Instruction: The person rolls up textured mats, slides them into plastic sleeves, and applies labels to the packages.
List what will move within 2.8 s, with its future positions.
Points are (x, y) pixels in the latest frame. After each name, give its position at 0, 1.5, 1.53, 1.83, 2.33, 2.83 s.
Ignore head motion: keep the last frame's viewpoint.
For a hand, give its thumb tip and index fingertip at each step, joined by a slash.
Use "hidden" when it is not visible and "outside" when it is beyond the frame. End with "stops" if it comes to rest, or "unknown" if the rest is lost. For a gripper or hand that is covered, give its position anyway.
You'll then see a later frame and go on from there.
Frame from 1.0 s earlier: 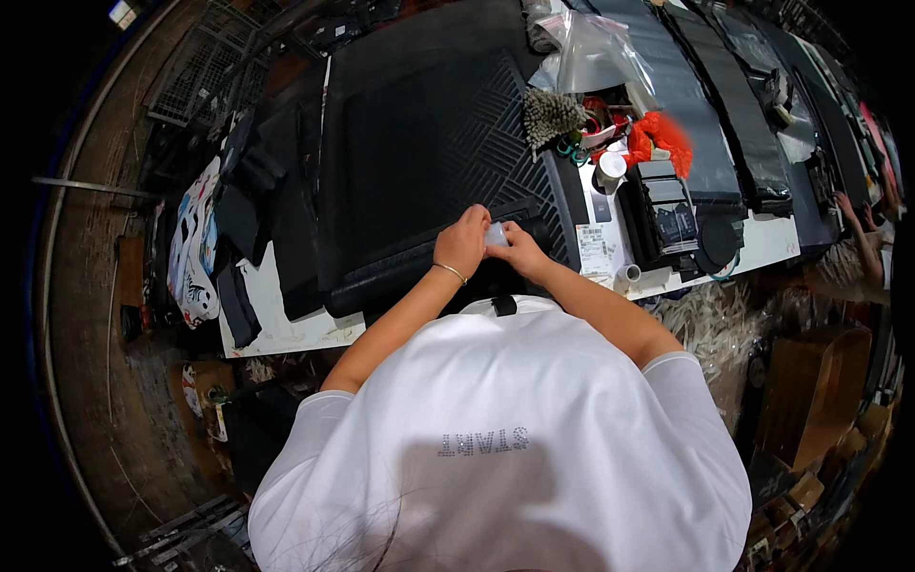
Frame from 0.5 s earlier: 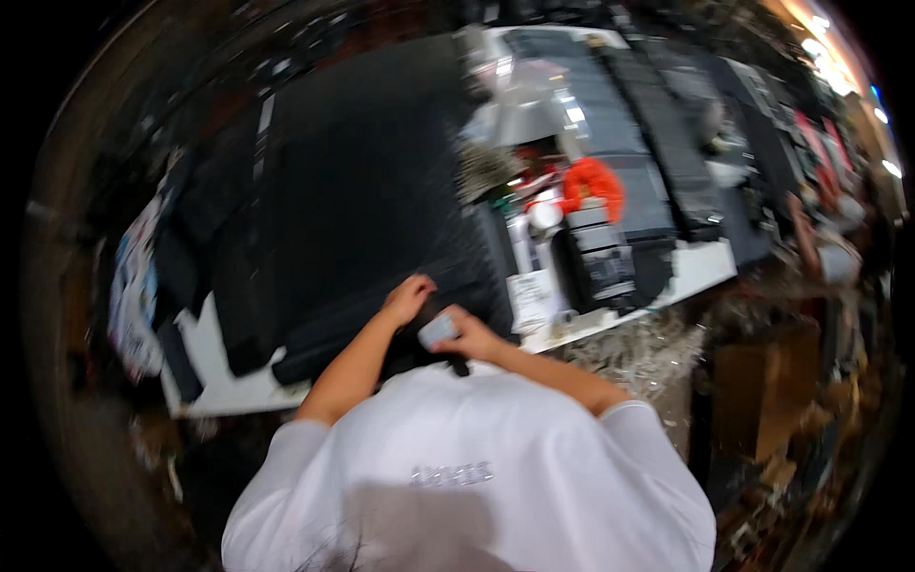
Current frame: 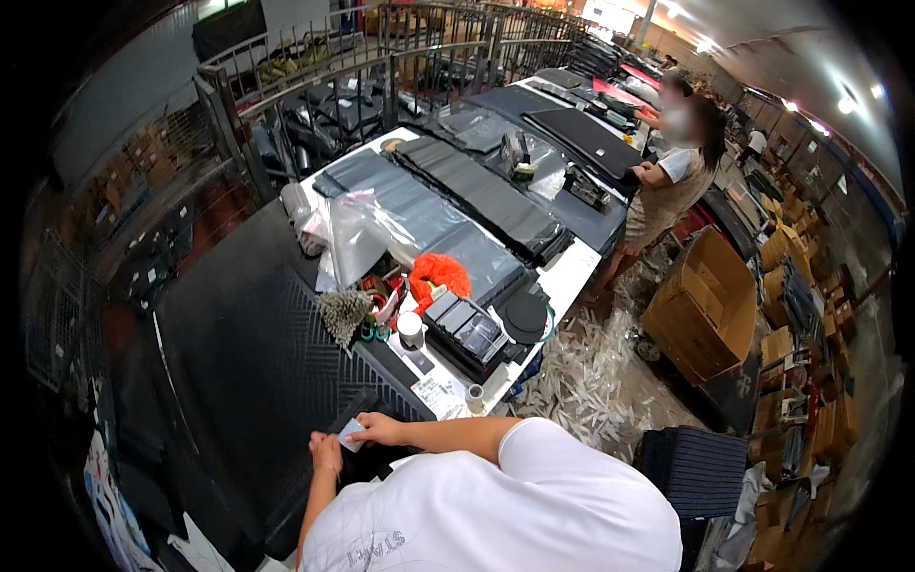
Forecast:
rolled black textured mat: (315, 463) (266, 410) (270, 406) (265, 402) (296, 448) (311, 457)
small roll of clear wrapping film: (352, 435) (310, 395) (325, 399) (376, 417) (329, 378) (347, 349)
left hand: (342, 433)/(346, 436) (305, 398)/(277, 371) (305, 396)/(276, 369) (294, 395)/(269, 370) (326, 454)/(303, 424) (339, 469)/(310, 435)
right hand: (354, 434)/(358, 436) (305, 389)/(311, 396) (314, 397)/(321, 403) (363, 420)/(377, 416) (332, 398)/(324, 393) (353, 357)/(338, 344)

